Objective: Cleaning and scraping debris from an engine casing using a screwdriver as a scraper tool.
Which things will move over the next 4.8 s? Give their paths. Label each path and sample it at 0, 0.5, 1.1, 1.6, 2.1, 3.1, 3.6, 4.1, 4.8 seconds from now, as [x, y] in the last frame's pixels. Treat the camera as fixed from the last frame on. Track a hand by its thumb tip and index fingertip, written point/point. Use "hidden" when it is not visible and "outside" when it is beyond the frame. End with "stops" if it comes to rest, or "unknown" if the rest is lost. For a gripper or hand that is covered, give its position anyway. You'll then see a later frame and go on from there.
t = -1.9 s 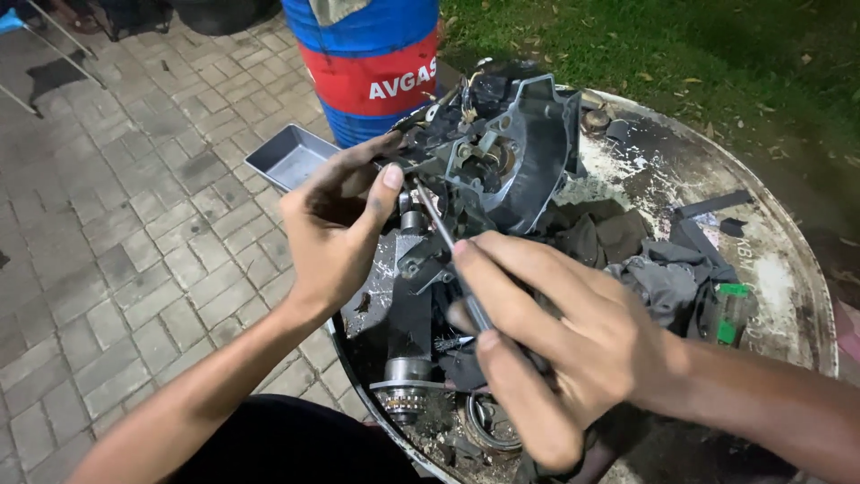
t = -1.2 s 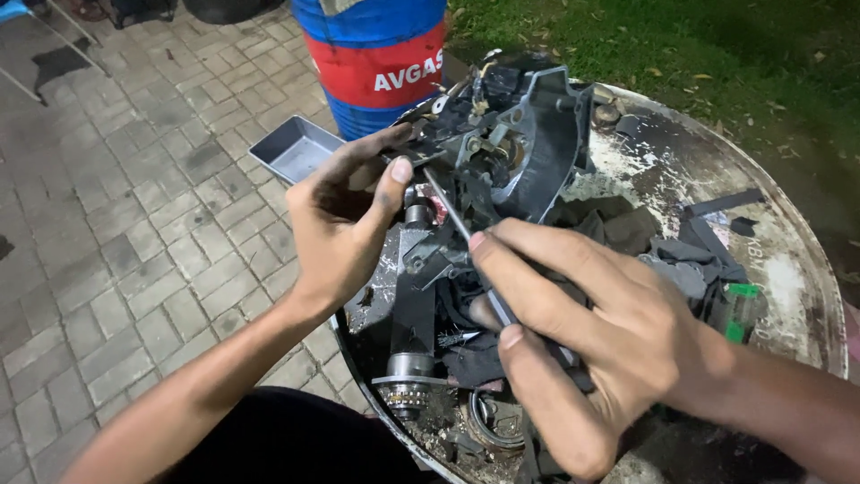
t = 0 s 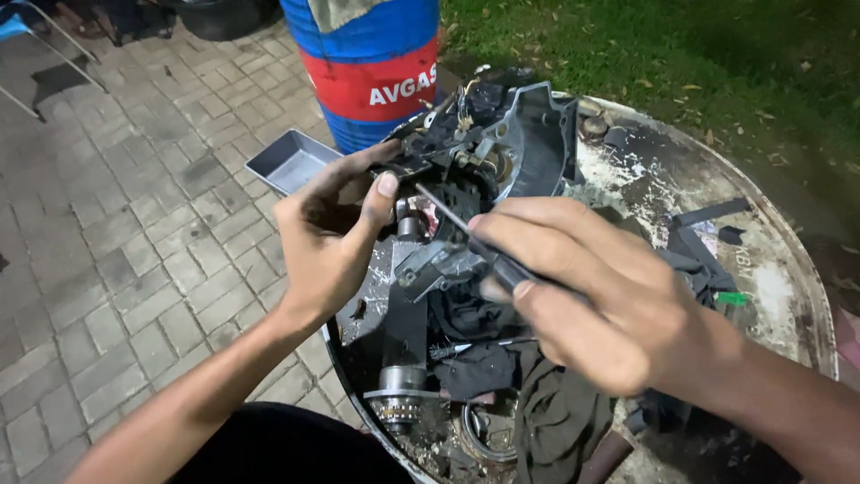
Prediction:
black-handled screwdriver: [494, 255] [524, 217] [607, 188] [553, 203] [584, 207] [542, 255] [534, 258] [545, 247] [536, 243]
gray metal engine casing: [481, 175] [488, 181] [492, 179] [489, 177] [498, 181] [493, 178] stops
left hand: [392, 184]/[396, 150] [401, 182]/[404, 152] [408, 184]/[410, 153] [402, 187]/[406, 157] [406, 186]/[410, 156] [400, 188]/[404, 158] [404, 191]/[408, 160] [408, 190]/[412, 161] [395, 185]/[399, 157]
right hand: [500, 280]/[516, 273] [541, 237]/[551, 241] [611, 207]/[576, 167] [586, 222]/[578, 193] [624, 229]/[568, 201] [555, 256]/[580, 279] [583, 294]/[537, 258] [560, 268]/[571, 271] [582, 269]/[538, 240]

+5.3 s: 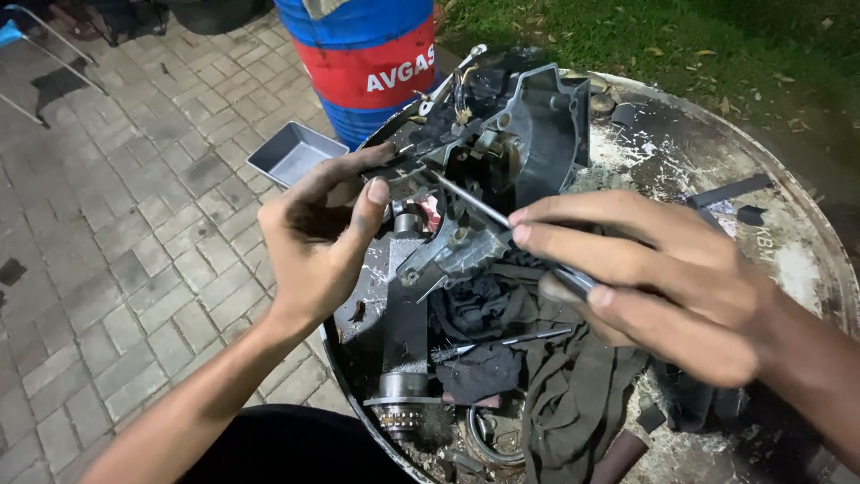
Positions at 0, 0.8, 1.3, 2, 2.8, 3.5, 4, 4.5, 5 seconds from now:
black-handled screwdriver: [537, 246] [561, 230] [541, 249] [539, 252] [511, 271] [522, 275] [526, 272] [525, 285] [528, 271]
left hand: [381, 181]/[390, 154] [389, 188]/[394, 155] [392, 188]/[397, 154] [390, 187]/[395, 158] [389, 188]/[394, 157] [391, 192]/[394, 158] stops
right hand: [561, 271]/[548, 235] [571, 243]/[595, 198] [597, 298]/[564, 237] [550, 284]/[551, 262] [546, 321]/[553, 381] [539, 329]/[546, 289] [532, 337]/[565, 274] [547, 340]/[533, 288] [506, 295]/[578, 305]

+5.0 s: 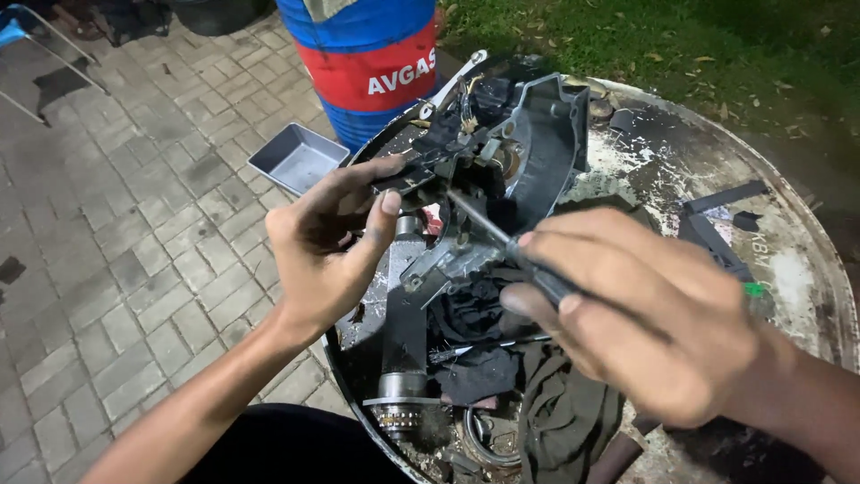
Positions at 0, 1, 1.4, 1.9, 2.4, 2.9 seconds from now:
black-handled screwdriver: [532, 266] [588, 205] [576, 215] [591, 271] [612, 255] [588, 265]
gray metal engine casing: [486, 175] [509, 176] [507, 174] stops
right hand: [510, 290]/[580, 299] [585, 233]/[592, 250] [596, 256]/[623, 278] [602, 284]/[612, 309] [685, 305]/[643, 289] [616, 305]/[637, 316]

